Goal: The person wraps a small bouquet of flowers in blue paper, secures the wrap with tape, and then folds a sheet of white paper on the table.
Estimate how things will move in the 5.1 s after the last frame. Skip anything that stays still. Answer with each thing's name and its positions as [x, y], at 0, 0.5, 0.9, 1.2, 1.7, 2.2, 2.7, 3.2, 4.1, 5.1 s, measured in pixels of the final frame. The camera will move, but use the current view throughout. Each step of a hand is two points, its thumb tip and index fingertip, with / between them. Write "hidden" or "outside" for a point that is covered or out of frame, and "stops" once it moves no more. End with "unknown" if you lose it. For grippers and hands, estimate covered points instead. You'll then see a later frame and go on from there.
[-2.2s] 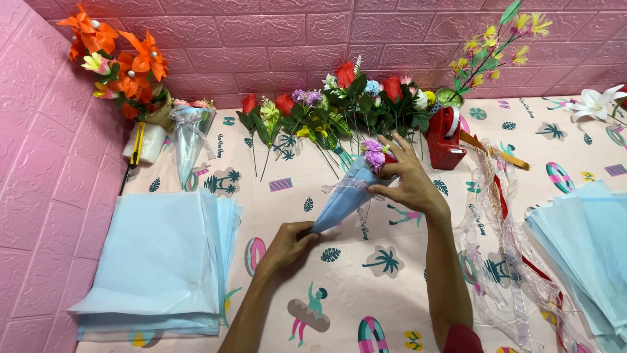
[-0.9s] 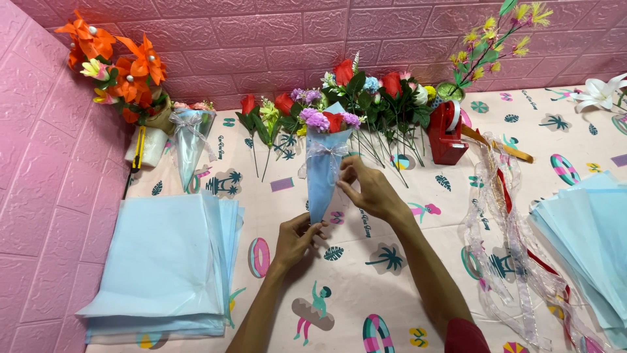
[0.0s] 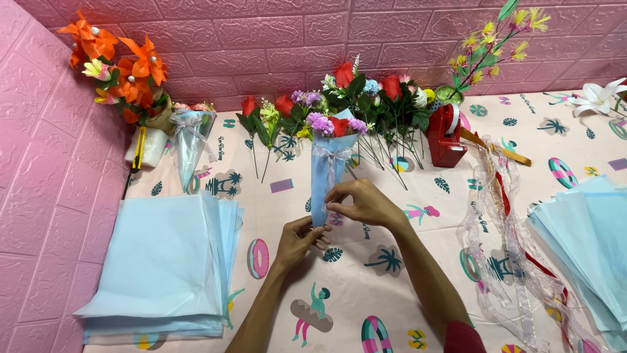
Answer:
small bouquet wrapped in blue paper: [329, 165] [347, 196] [352, 206] [352, 205] [354, 201] [354, 202] [349, 198] [349, 200] [348, 212] [330, 208]
left hand: [324, 228]/[327, 218] [322, 251]/[331, 241] [324, 255]/[334, 247] [325, 253]/[334, 248] [332, 253]/[338, 247] [330, 255]/[336, 247] [332, 260]/[334, 258] [339, 269]/[342, 266] [318, 281]/[325, 279] [334, 273]/[312, 267]
right hand: [329, 206]/[326, 203] [370, 180]/[368, 167] [370, 185]/[374, 181] [369, 190]/[373, 191] [370, 181]/[372, 183] [369, 192]/[374, 188] [365, 173]/[362, 177] [369, 163]/[367, 158] [376, 186]/[380, 193] [340, 182]/[340, 176]

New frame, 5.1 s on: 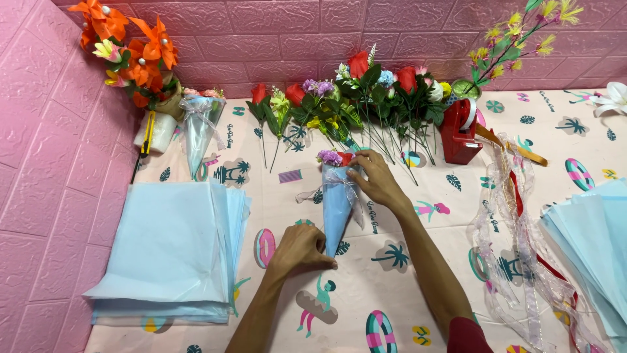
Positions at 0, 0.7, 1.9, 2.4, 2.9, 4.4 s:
left hand: [339, 265]/[317, 258] [337, 265]/[316, 259] [341, 257]/[323, 250] [325, 224]/[326, 230] [332, 219]/[336, 223] [336, 229]/[335, 229]
right hand: [349, 174]/[348, 167] [335, 177]/[334, 172] [342, 212]/[344, 211] [337, 208]/[333, 209] [331, 252]/[326, 252] [335, 204]/[335, 207]

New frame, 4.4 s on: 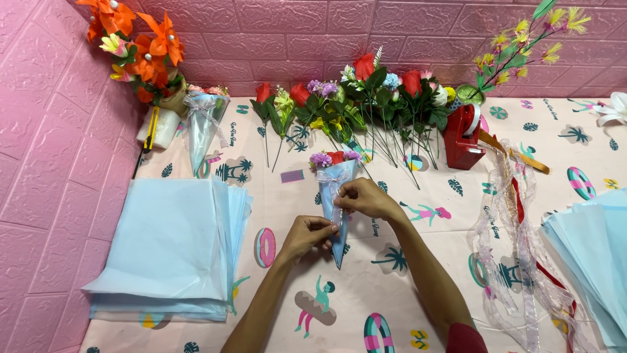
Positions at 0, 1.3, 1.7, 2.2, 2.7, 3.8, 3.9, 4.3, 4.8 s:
small bouquet wrapped in blue paper: [336, 201] [335, 200] [334, 200] [336, 201] [335, 201] [353, 168] [355, 167] [356, 170] [360, 177]
left hand: [338, 228]/[337, 229] [339, 231]/[338, 236] [340, 232]/[339, 236] [338, 238]/[339, 241] [338, 239]/[339, 241] [342, 234]/[331, 222] [342, 232]/[335, 218] [335, 229]/[335, 226] [327, 225]/[330, 225]
right hand: [338, 204]/[338, 207] [339, 197]/[339, 200] [333, 171]/[336, 161] [331, 167]/[339, 163] [340, 169]/[344, 167] [366, 146]/[372, 149] [371, 144]/[376, 148] [372, 148]/[378, 149] [379, 175]/[385, 167]

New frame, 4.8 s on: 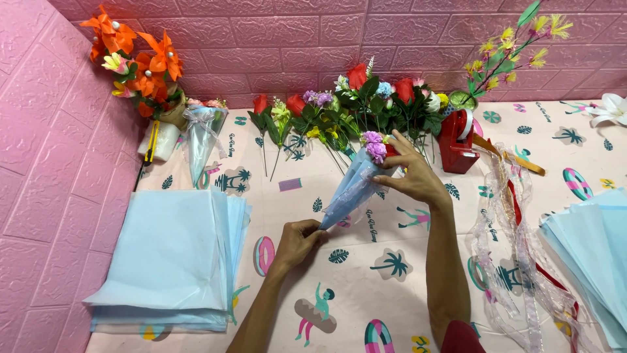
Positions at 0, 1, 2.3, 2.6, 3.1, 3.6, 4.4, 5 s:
small bouquet wrapped in blue paper: [357, 183] [331, 167] [311, 159] [323, 170] [342, 192] [342, 196] [372, 197] [337, 165]
left hand: [325, 232]/[328, 232] [330, 233]/[329, 228] [316, 223]/[315, 219] [314, 236]/[312, 233] [314, 261]/[313, 257] [315, 262]/[309, 257] [333, 255]/[333, 249] [335, 233]/[334, 224]
right hand: [375, 181]/[381, 173] [369, 144]/[381, 134] [332, 165]/[328, 155] [359, 146]/[360, 125] [378, 157]/[379, 162] [380, 170]/[383, 166] [413, 161]/[412, 157] [403, 128]/[402, 109]

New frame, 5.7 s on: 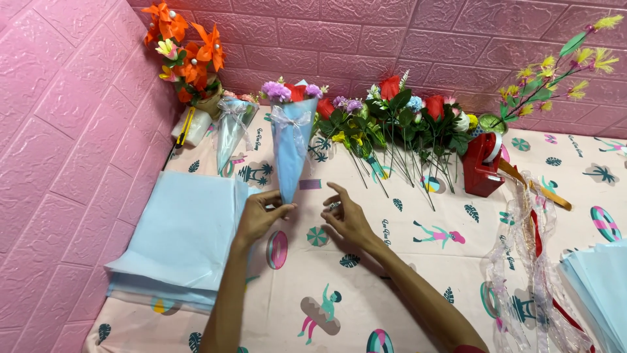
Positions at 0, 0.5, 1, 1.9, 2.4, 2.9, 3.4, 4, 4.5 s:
small bouquet wrapped in blue paper: [292, 140] [250, 128] [256, 128] [261, 127] stops
translucent white paper sheet: hidden hidden hidden hidden hidden hidden [182, 226] [194, 229] [231, 226]
left hand: [295, 207]/[294, 197] [247, 179]/[246, 168] [253, 176]/[251, 166] [252, 169]/[248, 166] [270, 164]/[270, 160] [301, 171]/[306, 159] [250, 208]/[238, 205] [209, 201]/[210, 210] [281, 201]/[275, 202]
right hand: [323, 215]/[329, 182] [326, 221]/[325, 201] [326, 221]/[324, 202] [324, 222]/[321, 208] [324, 222]/[322, 211] [322, 224]/[320, 219] [323, 223]/[321, 220] [323, 224]/[321, 221] [322, 224]/[318, 215]

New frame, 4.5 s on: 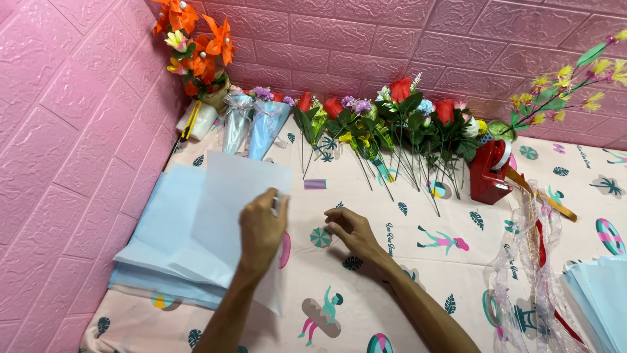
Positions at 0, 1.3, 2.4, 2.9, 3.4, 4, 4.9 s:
translucent white paper sheet: [235, 224] [342, 229] [348, 212] [349, 212] stops
left hand: [287, 199]/[281, 199] [326, 211]/[331, 195] [336, 222]/[341, 215] [335, 230]/[341, 220] [332, 229]/[340, 217] [336, 226]/[341, 215] [332, 221]/[342, 207]
right hand: [328, 224]/[323, 214] [351, 239]/[356, 212] [368, 228]/[370, 235] [368, 233]/[361, 229] [373, 231]/[362, 224] [374, 232]/[365, 231] [366, 230]/[361, 219]

